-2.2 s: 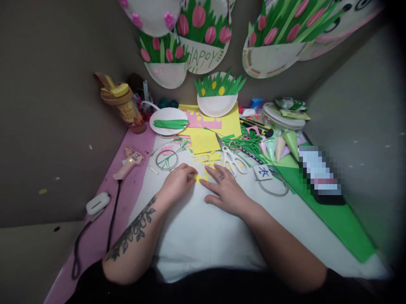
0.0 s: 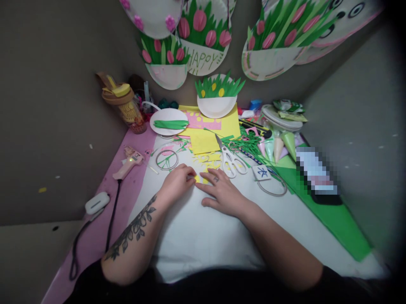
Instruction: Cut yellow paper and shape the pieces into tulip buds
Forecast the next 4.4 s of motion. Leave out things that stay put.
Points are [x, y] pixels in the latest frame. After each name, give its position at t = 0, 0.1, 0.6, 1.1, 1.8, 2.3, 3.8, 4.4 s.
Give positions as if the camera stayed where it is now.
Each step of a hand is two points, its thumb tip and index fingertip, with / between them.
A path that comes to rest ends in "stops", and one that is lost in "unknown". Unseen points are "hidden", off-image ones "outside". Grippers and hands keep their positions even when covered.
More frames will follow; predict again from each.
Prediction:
left hand: [193, 179]/[196, 177] [193, 179]/[196, 177] [194, 177]/[194, 174] [197, 172]/[199, 173] [208, 177]/[207, 182] [211, 179]/[210, 178] stops
right hand: [202, 202]/[196, 185] [206, 193]/[201, 178] [208, 179]/[206, 177] [210, 178]/[210, 179] [217, 178]/[212, 180] [218, 177]/[216, 178] stops

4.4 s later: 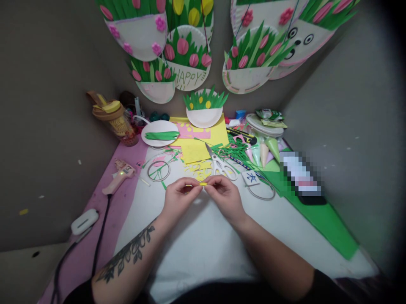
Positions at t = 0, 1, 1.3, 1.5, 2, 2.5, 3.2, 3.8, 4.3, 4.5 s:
left hand: [201, 187]/[199, 187] [202, 187]/[197, 189] [200, 184]/[193, 185] [197, 182]/[185, 179] [198, 179]/[192, 180] [201, 184]/[193, 182] [200, 186]/[201, 185] [199, 184]/[199, 188] stops
right hand: [206, 186]/[208, 188] [206, 185]/[208, 188] [205, 184]/[210, 183] [208, 179]/[219, 176] [206, 181]/[206, 184] [203, 184]/[203, 184] [206, 186]/[205, 184] [206, 184]/[207, 182] [204, 186]/[205, 184] [204, 185]/[205, 187]

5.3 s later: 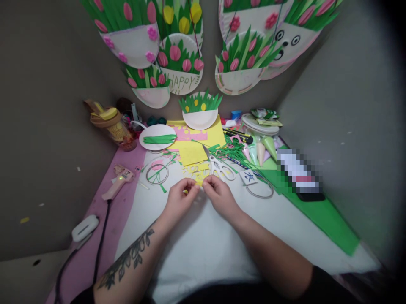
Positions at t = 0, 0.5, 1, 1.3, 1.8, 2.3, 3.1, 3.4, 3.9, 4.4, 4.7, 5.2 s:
small yellow paper petal: [200, 187] [187, 180] [193, 183] [199, 186] [200, 192] [200, 186] [197, 156] [207, 141] stops
left hand: [197, 185]/[196, 187] [189, 179]/[188, 183] [196, 182]/[193, 186] [196, 183]/[195, 186] [202, 191]/[199, 197] [201, 191]/[200, 190] [201, 155]/[193, 153] [211, 138]/[202, 139] stops
right hand: [203, 183]/[205, 188] [201, 187]/[203, 190] [202, 188]/[203, 191] [201, 188]/[203, 191] [206, 189]/[198, 188] [204, 185]/[204, 188] [223, 171]/[226, 176] [219, 179]/[216, 172] [213, 188]/[217, 180] [211, 188]/[215, 182] [212, 187]/[215, 182] [222, 190]/[215, 182]

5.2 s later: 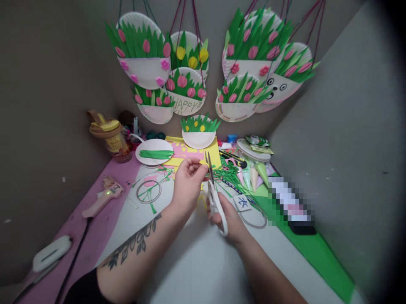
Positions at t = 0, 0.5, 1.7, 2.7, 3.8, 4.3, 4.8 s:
left hand: [209, 164]/[200, 162] [210, 164]/[201, 161] [205, 160]/[199, 158] [205, 164]/[203, 160] [206, 166]/[201, 164] [207, 166]/[203, 168] [208, 167]/[206, 171]
right hand: [217, 219]/[210, 207] [213, 216]/[210, 204] [212, 210]/[215, 200] [212, 215]/[212, 203] [214, 211]/[211, 205] stops

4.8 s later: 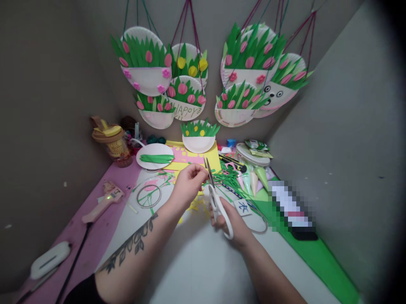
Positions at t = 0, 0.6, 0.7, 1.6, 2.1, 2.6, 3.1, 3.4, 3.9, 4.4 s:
right hand: [213, 217]/[210, 210] [216, 217]/[211, 211] [218, 218]/[211, 211] [216, 224]/[217, 213] [215, 223]/[220, 214] [214, 223]/[217, 211] [212, 221]/[214, 211] [212, 221]/[216, 212] [216, 219]/[221, 211] [216, 224]/[220, 212]

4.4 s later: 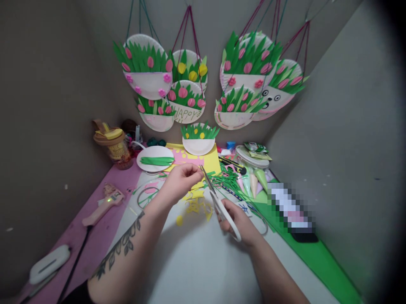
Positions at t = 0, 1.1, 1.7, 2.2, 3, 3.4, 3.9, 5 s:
white-handled scissors: [215, 197] [214, 199] [213, 199] [226, 191] [221, 190] stops
small yellow paper petal: [203, 173] [200, 177] [199, 177] [198, 175] [201, 210] [198, 215] [198, 213] [192, 219]
left hand: [205, 174]/[200, 180] [200, 179]/[196, 185] [198, 180]/[195, 185] [199, 177]/[198, 179] [196, 213]/[196, 211] [195, 214]/[196, 209] [196, 214]/[196, 218] [187, 219]/[187, 227]
right hand: [217, 226]/[221, 214] [216, 229]/[221, 218] [219, 229]/[220, 218] [222, 203]/[225, 200] [209, 214]/[204, 208] [198, 219]/[198, 220] [198, 217]/[199, 222] [195, 216]/[193, 217]

